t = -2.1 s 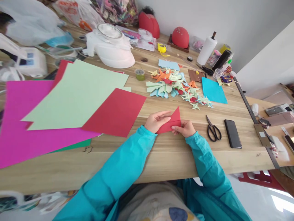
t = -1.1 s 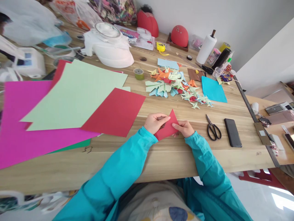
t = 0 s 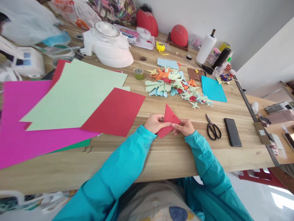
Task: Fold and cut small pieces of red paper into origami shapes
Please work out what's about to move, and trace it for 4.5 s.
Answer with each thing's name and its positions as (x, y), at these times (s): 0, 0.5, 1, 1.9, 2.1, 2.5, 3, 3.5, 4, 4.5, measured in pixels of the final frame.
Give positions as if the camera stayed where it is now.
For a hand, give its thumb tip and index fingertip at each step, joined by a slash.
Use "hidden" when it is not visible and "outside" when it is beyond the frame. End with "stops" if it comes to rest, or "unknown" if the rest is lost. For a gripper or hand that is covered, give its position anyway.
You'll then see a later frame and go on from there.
small folded red paper: (169, 121) (168, 121) (168, 120) (169, 120) (169, 120) (169, 120) (170, 123) (170, 124) (171, 122) (175, 112)
left hand: (174, 124)/(171, 120) (174, 124)/(171, 122) (173, 123)/(170, 120) (173, 122)/(170, 120) (173, 122)/(170, 120) (174, 123)/(171, 119) (173, 124)/(172, 121) (173, 122)/(169, 125) (173, 119)/(171, 121) (170, 119)/(167, 108)
right hand: (172, 125)/(173, 127) (176, 119)/(175, 128) (175, 120)/(174, 128) (177, 118)/(175, 128) (175, 122)/(175, 128) (182, 115)/(176, 128) (175, 121)/(176, 129) (175, 121)/(174, 129) (174, 120)/(174, 127) (182, 118)/(180, 119)

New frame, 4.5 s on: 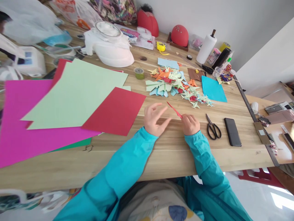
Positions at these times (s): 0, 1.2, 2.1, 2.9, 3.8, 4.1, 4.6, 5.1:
small folded red paper: (175, 111) (174, 119) (172, 117) (170, 115) (170, 114) (172, 111) (171, 116) (172, 116)
left hand: (170, 118)/(167, 107) (172, 123)/(175, 124) (171, 122)/(174, 124) (165, 118)/(170, 119) (168, 119)/(172, 119) (161, 114)/(163, 114) (169, 121)/(173, 121) (166, 119)/(170, 119)
right hand: (182, 118)/(180, 118) (175, 121)/(175, 124) (175, 123)/(172, 122) (187, 117)/(185, 119) (181, 120)/(176, 119) (185, 118)/(180, 117) (177, 122)/(174, 120) (183, 119)/(180, 119)

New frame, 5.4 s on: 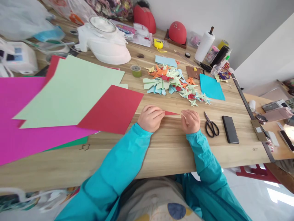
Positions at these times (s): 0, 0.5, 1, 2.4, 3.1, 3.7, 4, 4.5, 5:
small folded red paper: (170, 113) (171, 117) (177, 114) (173, 121) (176, 125) (181, 118) (179, 114) (163, 116) (163, 120)
left hand: (162, 116)/(167, 116) (168, 116)/(168, 116) (164, 115)/(168, 108) (172, 122)/(173, 124) (172, 123)/(171, 128) (163, 115)/(164, 120) (157, 108)/(161, 110) (165, 111)/(163, 114) (168, 116)/(163, 117)
right hand: (182, 116)/(180, 113) (176, 119)/(174, 118) (181, 113)/(180, 112) (174, 123)/(173, 123) (185, 115)/(186, 118) (195, 110)/(195, 113) (194, 109)/(194, 112) (176, 120)/(176, 120) (171, 124)/(172, 126)

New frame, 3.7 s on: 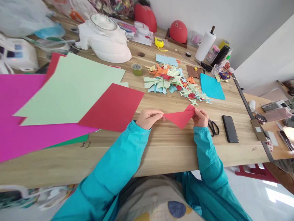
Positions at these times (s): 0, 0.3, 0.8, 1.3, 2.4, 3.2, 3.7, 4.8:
small folded red paper: (181, 117) (180, 113) (164, 115) (164, 119) (161, 114) (162, 114) (165, 111) (163, 111)
left hand: (163, 114)/(165, 119) (158, 107)/(161, 109) (165, 110)/(163, 112) (169, 115)/(164, 116) (165, 110)/(161, 111) (162, 105)/(163, 107) (166, 112)/(164, 108) (169, 112)/(169, 109)
right hand: (195, 109)/(196, 112) (195, 108)/(194, 111) (177, 119)/(177, 119) (172, 123)/(172, 125) (175, 118)/(174, 119) (175, 118)/(175, 123) (180, 115)/(178, 116) (173, 115)/(169, 120)

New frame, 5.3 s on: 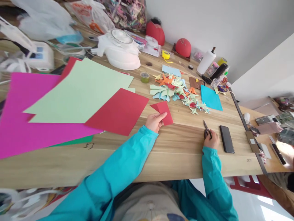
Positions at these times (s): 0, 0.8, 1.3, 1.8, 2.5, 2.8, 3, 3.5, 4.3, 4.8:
small folded red paper: (164, 112) (164, 112) (162, 111) (158, 110) (162, 112) (162, 112) (162, 112) (160, 112) (157, 111) (158, 110)
black scissors: (207, 131) (197, 120) (184, 123) (180, 129) (177, 131) stops
left hand: (168, 113)/(167, 113) (168, 113)/(167, 113) (165, 113)/(165, 112) (159, 109)/(159, 109) (166, 113)/(159, 119) unknown
right hand: (210, 135)/(210, 130) (196, 122)/(195, 116) (188, 118)/(181, 119) (186, 121)/(171, 128) (177, 129)/(169, 125) (178, 125)/(168, 120) (178, 123)/(167, 120) (178, 127)/(168, 121) (177, 126)/(165, 122) (179, 125)/(165, 123)

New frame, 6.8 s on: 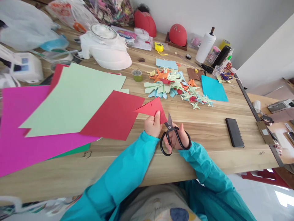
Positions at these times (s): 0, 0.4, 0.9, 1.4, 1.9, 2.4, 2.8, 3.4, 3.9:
right hand: (181, 121)/(163, 121) (181, 121)/(163, 123) (183, 120)/(163, 120) (182, 128)/(163, 122) (182, 127)/(162, 123) (181, 128)/(163, 122) (181, 128)/(163, 121) stops

